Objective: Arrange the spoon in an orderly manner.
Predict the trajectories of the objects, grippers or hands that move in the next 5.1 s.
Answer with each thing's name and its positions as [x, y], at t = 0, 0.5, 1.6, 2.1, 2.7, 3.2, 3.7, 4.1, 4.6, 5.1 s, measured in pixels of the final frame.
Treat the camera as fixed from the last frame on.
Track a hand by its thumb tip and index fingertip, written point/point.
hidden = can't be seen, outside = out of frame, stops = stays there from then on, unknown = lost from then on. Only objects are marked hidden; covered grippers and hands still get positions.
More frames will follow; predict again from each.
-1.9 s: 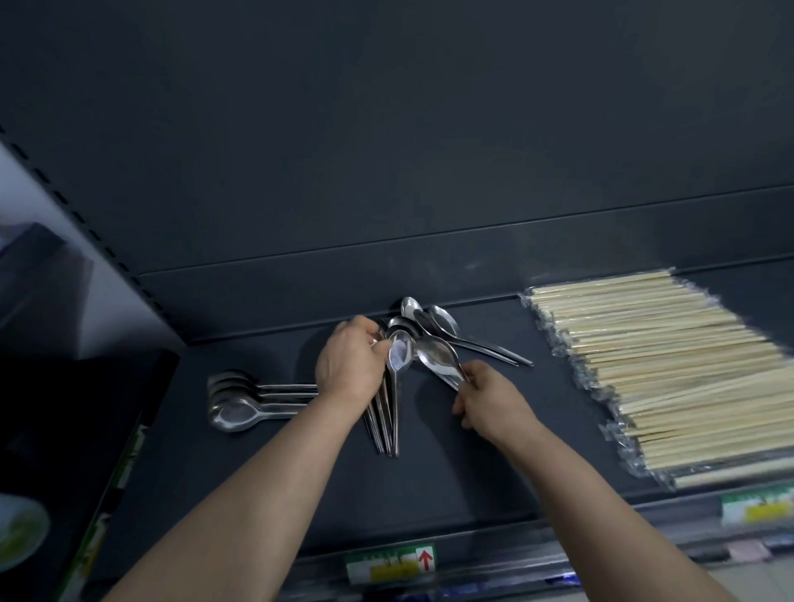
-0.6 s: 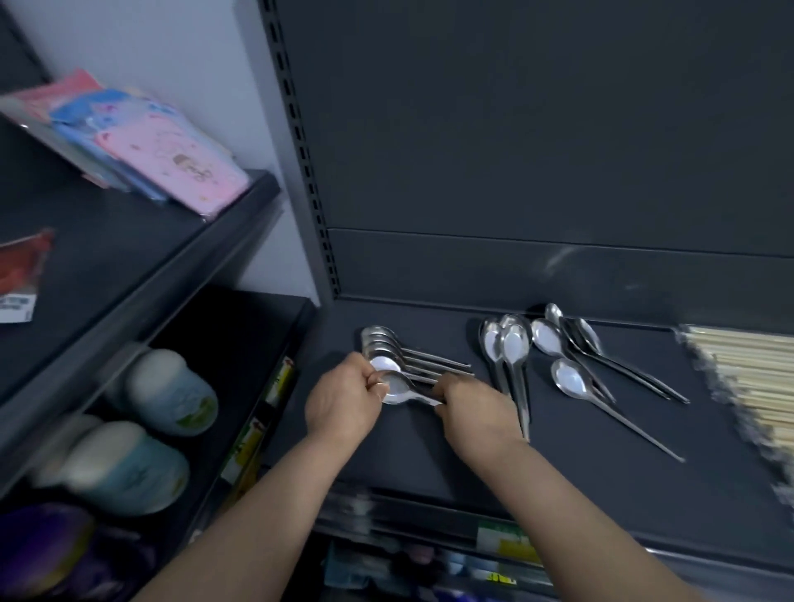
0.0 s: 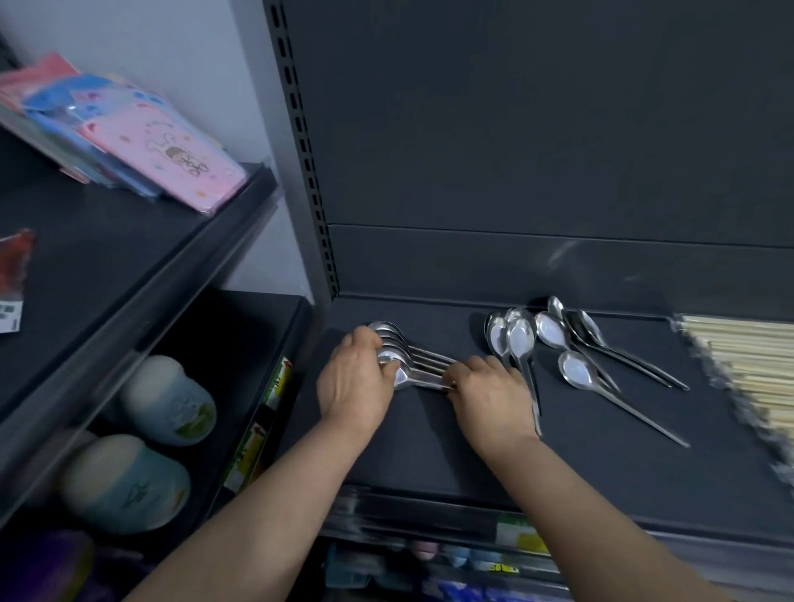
steel spoon: [525, 357] [525, 357] [573, 357] [642, 396] [690, 396] [558, 389] [418, 397] [415, 392] [396, 382] [396, 382]
steel spoon: [604, 391] [604, 391] [604, 391] [604, 391] [635, 407] [561, 389] [420, 397] [416, 392] hidden hidden
small bunch of steel spoons: [501, 348] [501, 348] [501, 348] [501, 348] [501, 348] [501, 348] [501, 348] [501, 348] [501, 348] [529, 352]
left hand: [394, 355]/[376, 339] [502, 344]/[483, 317] [546, 329]/[550, 335] [598, 362]/[602, 363] [577, 357]/[579, 362] [529, 357]/[531, 351] [379, 377]/[383, 377] [389, 362]/[383, 355] [490, 337]/[483, 319] [521, 330]/[499, 322]
right hand: [466, 422]/[457, 402] [523, 391]/[535, 378] [562, 375]/[556, 373] [646, 404]/[654, 424] [690, 403]/[683, 412] [570, 403]/[567, 409] [478, 407]/[447, 386] [474, 440]/[459, 418] [538, 385]/[536, 374] [540, 382]/[534, 352]

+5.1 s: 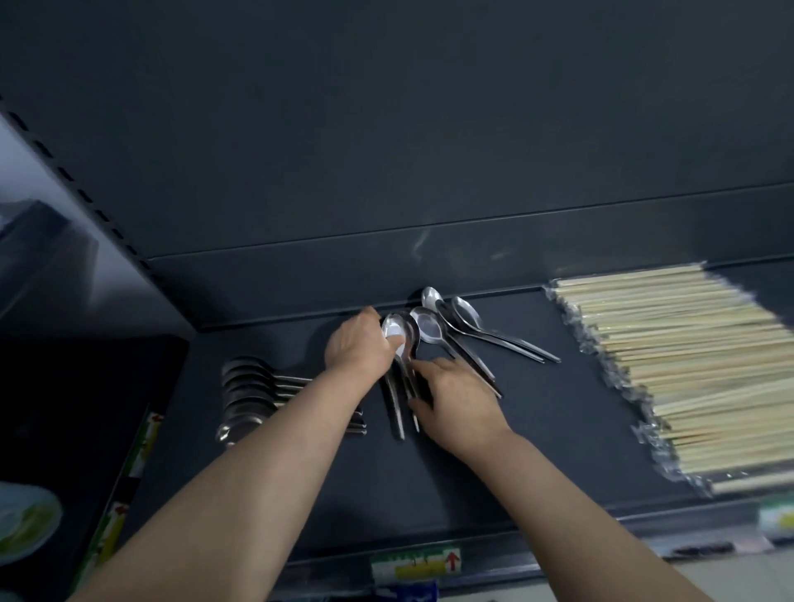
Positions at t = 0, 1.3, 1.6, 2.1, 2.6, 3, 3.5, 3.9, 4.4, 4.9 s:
small bunch of steel spoons: [399, 359] [339, 420] [274, 456] [270, 439] [268, 442] [268, 442] [268, 442] [268, 442] [268, 442] hidden
small bunch of steel spoons: [465, 340] [465, 340] [465, 340] [465, 340] [465, 340] [457, 338] [492, 325] [496, 327] [483, 324] [288, 457]
left hand: [396, 333]/[375, 327] [306, 411]/[310, 406] [230, 453]/[234, 450] [241, 438]/[222, 412] [405, 373]/[396, 355] [421, 324]/[411, 313] [456, 287]/[457, 291] [464, 301]/[454, 293] [424, 307]/[433, 296] [284, 401]/[291, 393]
right hand: [412, 391]/[406, 357] [378, 423]/[362, 404] [331, 459]/[304, 436] [331, 460]/[308, 450] [470, 403]/[457, 394] [512, 343]/[499, 319] [523, 311]/[515, 315] [497, 359]/[493, 327] [482, 339]/[469, 348] [352, 428]/[329, 416]

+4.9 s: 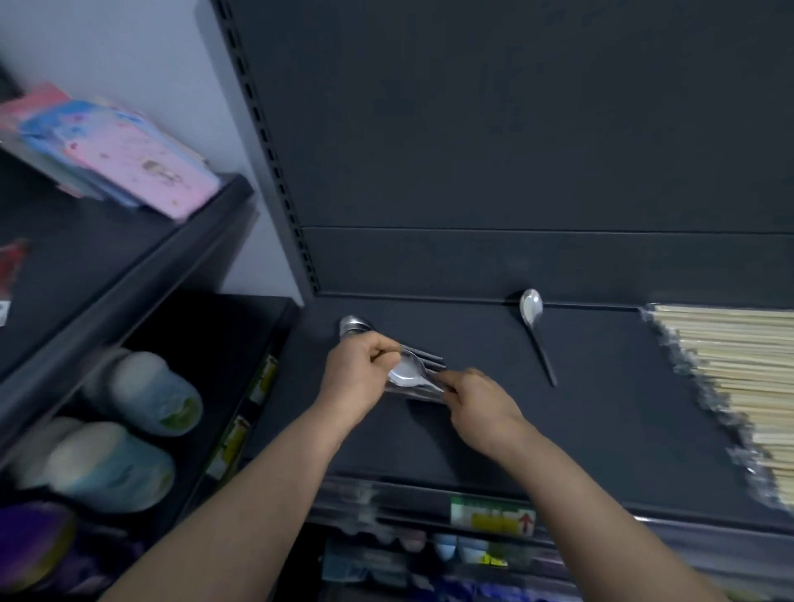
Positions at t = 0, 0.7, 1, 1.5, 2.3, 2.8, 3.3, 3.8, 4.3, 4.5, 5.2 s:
stack of nested steel spoons: [391, 348] [391, 348] [391, 348] [391, 348] [391, 348] [391, 348] [374, 359] [402, 355] [469, 374] [470, 374] [478, 397]
small bunch of steel spoons: [419, 377] [349, 402] [433, 398] [433, 398] [433, 398] hidden hidden hidden hidden hidden hidden
steel spoon: [537, 333] [537, 333] [537, 333] [542, 332] [440, 361] [383, 408] hidden hidden hidden hidden hidden
left hand: [394, 354]/[401, 349] [356, 371]/[357, 359] [430, 362]/[435, 355] [502, 358]/[504, 355] [407, 336]/[412, 332] [351, 394]/[342, 393] [357, 380]/[330, 330] [404, 380]/[372, 315] [454, 373]/[445, 337] [456, 380]/[451, 348] [464, 401]/[467, 370]
right hand: [449, 388]/[427, 376] [415, 420]/[408, 408] [524, 366]/[526, 351] [561, 364]/[568, 358] [450, 373]/[451, 369] [396, 411]/[404, 400] [370, 394]/[403, 317] [410, 377]/[425, 345] [473, 384]/[491, 344] [484, 378]/[482, 345] [491, 405]/[489, 364]

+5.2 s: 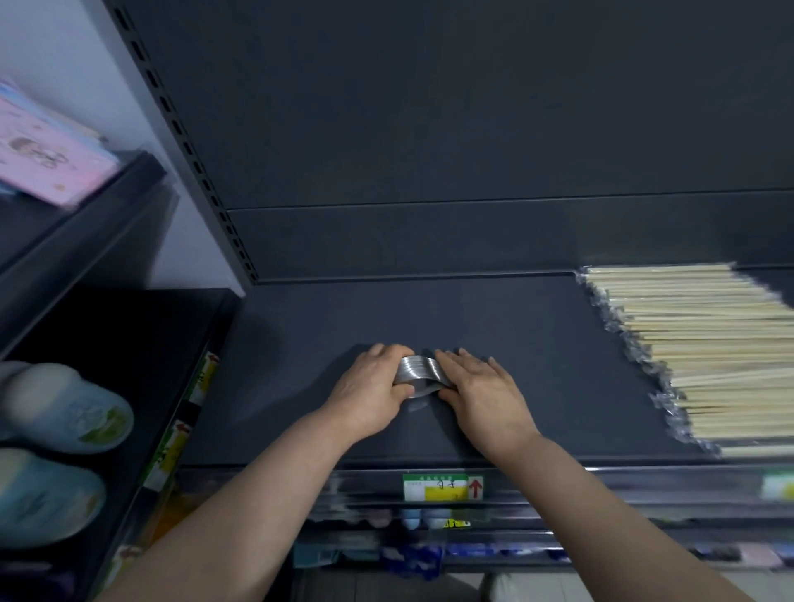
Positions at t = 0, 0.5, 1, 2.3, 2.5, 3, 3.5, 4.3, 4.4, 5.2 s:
stack of nested steel spoons: [427, 372] [434, 396] [441, 380] [440, 372] [439, 374] [439, 377] [437, 375] [435, 365] [434, 362] [430, 354]
left hand: [412, 378]/[414, 347] [410, 398]/[414, 340] [427, 394]/[409, 332] [437, 393]/[412, 330] [430, 400]/[404, 336] [432, 389]/[393, 333] [408, 333]/[392, 307] [432, 368]/[412, 318] [432, 363]/[412, 313] [427, 373]/[405, 318]
right hand: [439, 379]/[435, 339] [458, 406]/[457, 356] [449, 401]/[456, 350] [443, 409]/[446, 353] [447, 415]/[447, 361] [448, 412]/[456, 358] [435, 406]/[448, 351] [434, 393]/[445, 343] [434, 388]/[444, 340] [433, 387]/[443, 337]

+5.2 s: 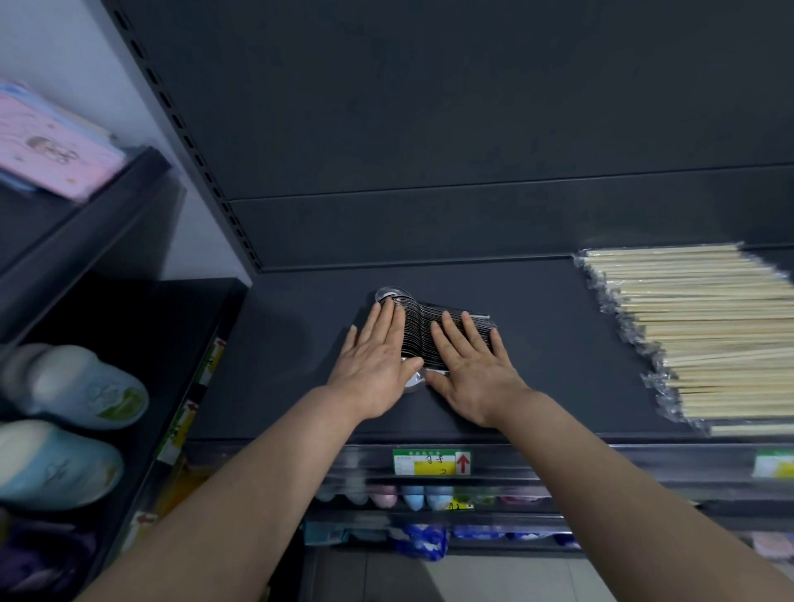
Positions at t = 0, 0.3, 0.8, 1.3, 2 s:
stack of nested steel spoons: [419, 335] [420, 338] [423, 344] [425, 349] [427, 349]
left hand: [418, 354]/[398, 301] [422, 363]/[395, 308] [425, 375]/[398, 316] [427, 383]/[398, 326] [428, 394]/[396, 334]
right hand: [423, 367]/[435, 319] [425, 373]/[436, 324] [429, 383]/[439, 333] [432, 392]/[442, 340] [437, 403]/[447, 349]

